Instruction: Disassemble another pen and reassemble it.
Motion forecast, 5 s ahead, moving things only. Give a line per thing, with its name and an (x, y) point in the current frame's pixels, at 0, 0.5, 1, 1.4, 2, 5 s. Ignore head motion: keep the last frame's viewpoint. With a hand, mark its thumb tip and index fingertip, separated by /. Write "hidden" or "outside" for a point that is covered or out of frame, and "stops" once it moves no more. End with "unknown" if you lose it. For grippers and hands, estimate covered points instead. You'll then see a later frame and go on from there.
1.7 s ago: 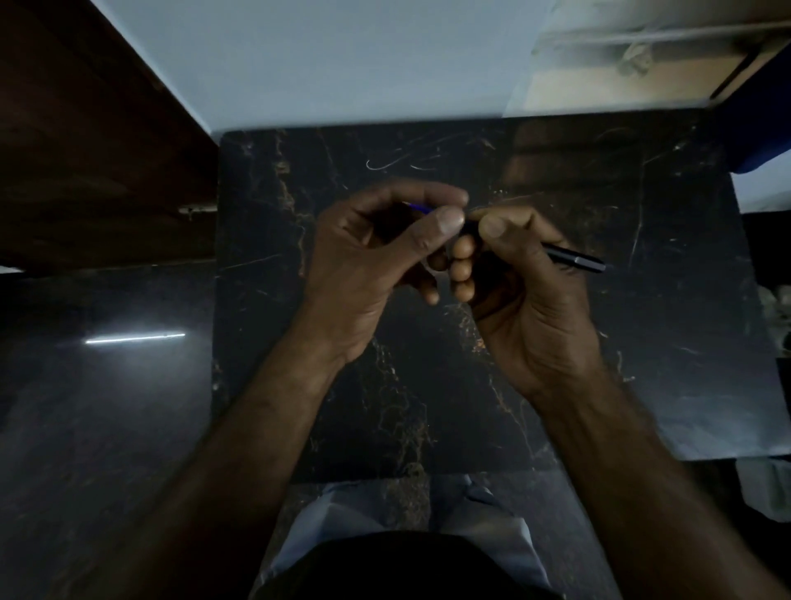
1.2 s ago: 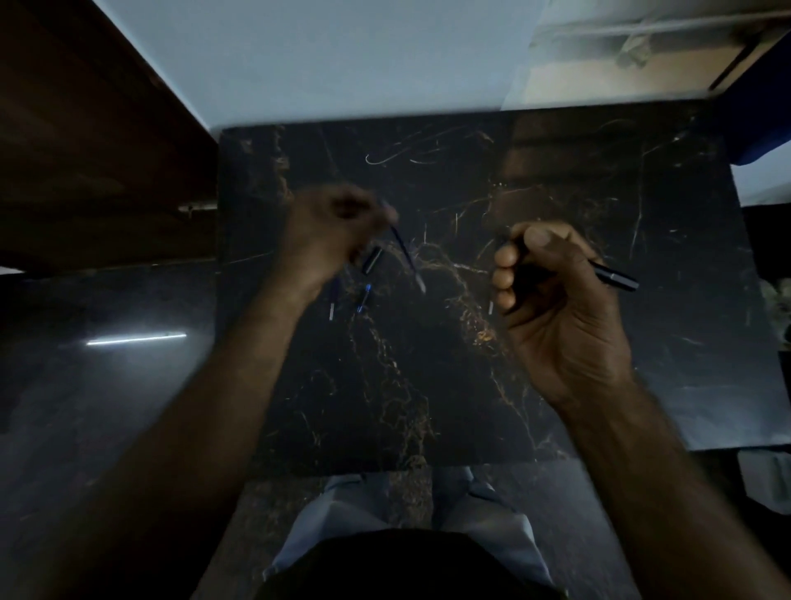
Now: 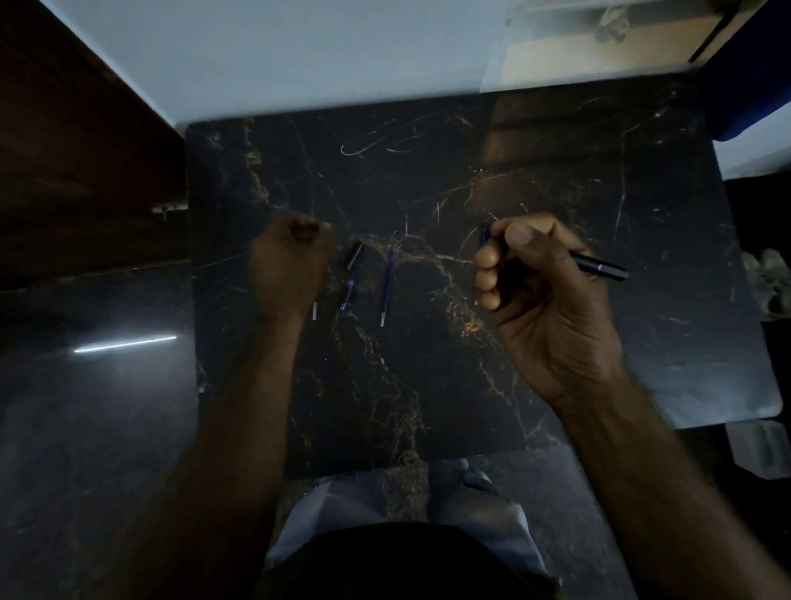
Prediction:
black pen barrel: (566, 257) (542, 269) (531, 287) (537, 232) (530, 222) hidden
blue ink refill: (318, 292) (305, 284) (237, 238) hidden hidden hidden
left hand: (326, 225)/(323, 237) (324, 276)/(311, 276) (284, 205)/(289, 213) (343, 183)/(345, 175) (368, 191)/(363, 180) unknown
right hand: (506, 236)/(497, 241) (483, 249)/(472, 254) (476, 261)/(471, 270) (477, 219)/(464, 215) (475, 210)/(457, 199) unknown

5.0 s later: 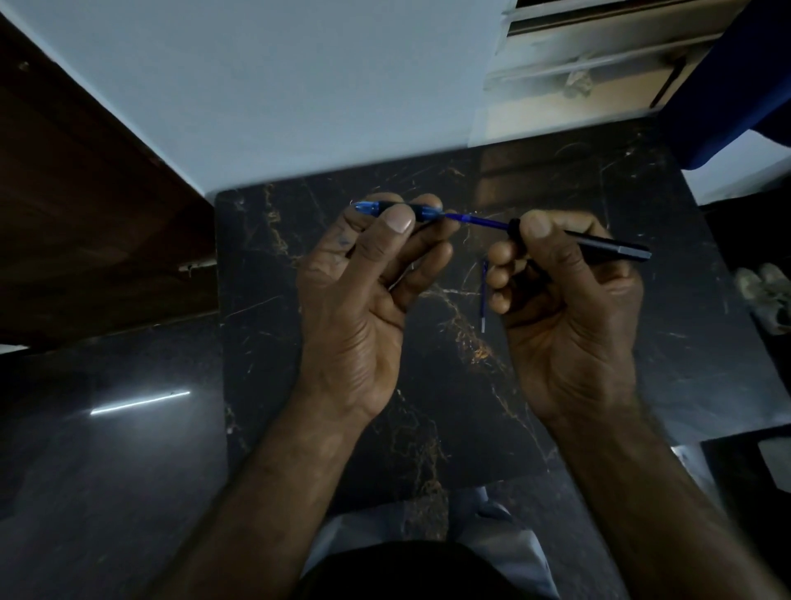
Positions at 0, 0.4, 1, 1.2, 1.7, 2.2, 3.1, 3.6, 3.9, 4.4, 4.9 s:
black pen barrel: hidden (582, 241) (538, 255) (543, 274) (538, 276) (514, 274) (469, 269) (481, 278) (456, 258) (440, 245) (447, 225)
blue-tipped pen grip section: hidden (392, 217) (415, 254) (424, 253) (418, 255) (400, 261) (361, 283) (373, 291) (357, 269) (346, 242) (355, 211)

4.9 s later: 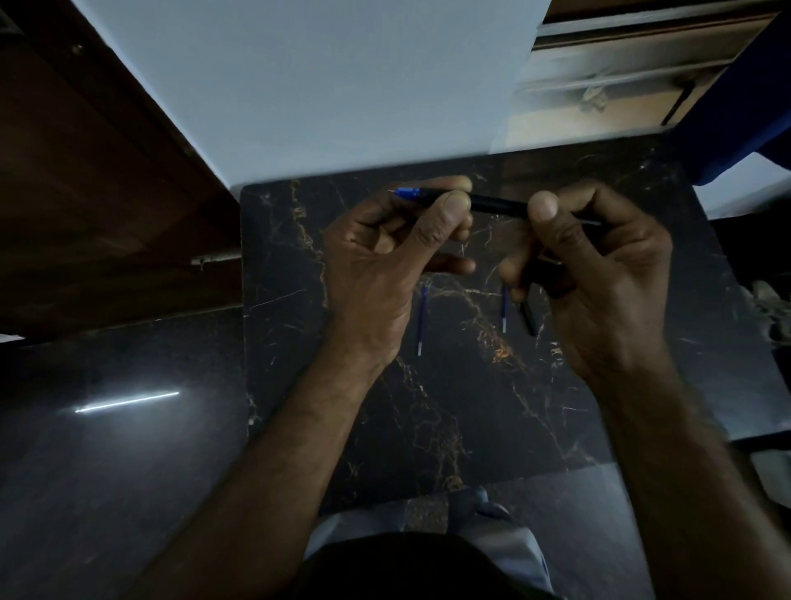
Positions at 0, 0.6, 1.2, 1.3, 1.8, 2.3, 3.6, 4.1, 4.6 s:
black pen barrel: (529, 210) (509, 231) (509, 232) (509, 226) (501, 203) (515, 227) hidden (516, 234) (404, 326)
blue-tipped pen grip section: (430, 197) (411, 218) (410, 219) (410, 214) (399, 209) (458, 214) hidden hidden hidden
black pen cap with blue clip: hidden hidden hidden hidden hidden (393, 288) hidden (413, 186) (391, 281)
left hand: (446, 210)/(453, 185) (430, 229)/(434, 208) (420, 226)/(432, 207) (420, 221)/(429, 205) (411, 215)/(424, 193) (392, 259)/(392, 254) unknown
right hand: (538, 203)/(530, 223) (513, 214)/(496, 201) (515, 217)/(501, 238) (508, 222)/(490, 209) (489, 191)/(489, 210) (508, 214)/(521, 228) unknown

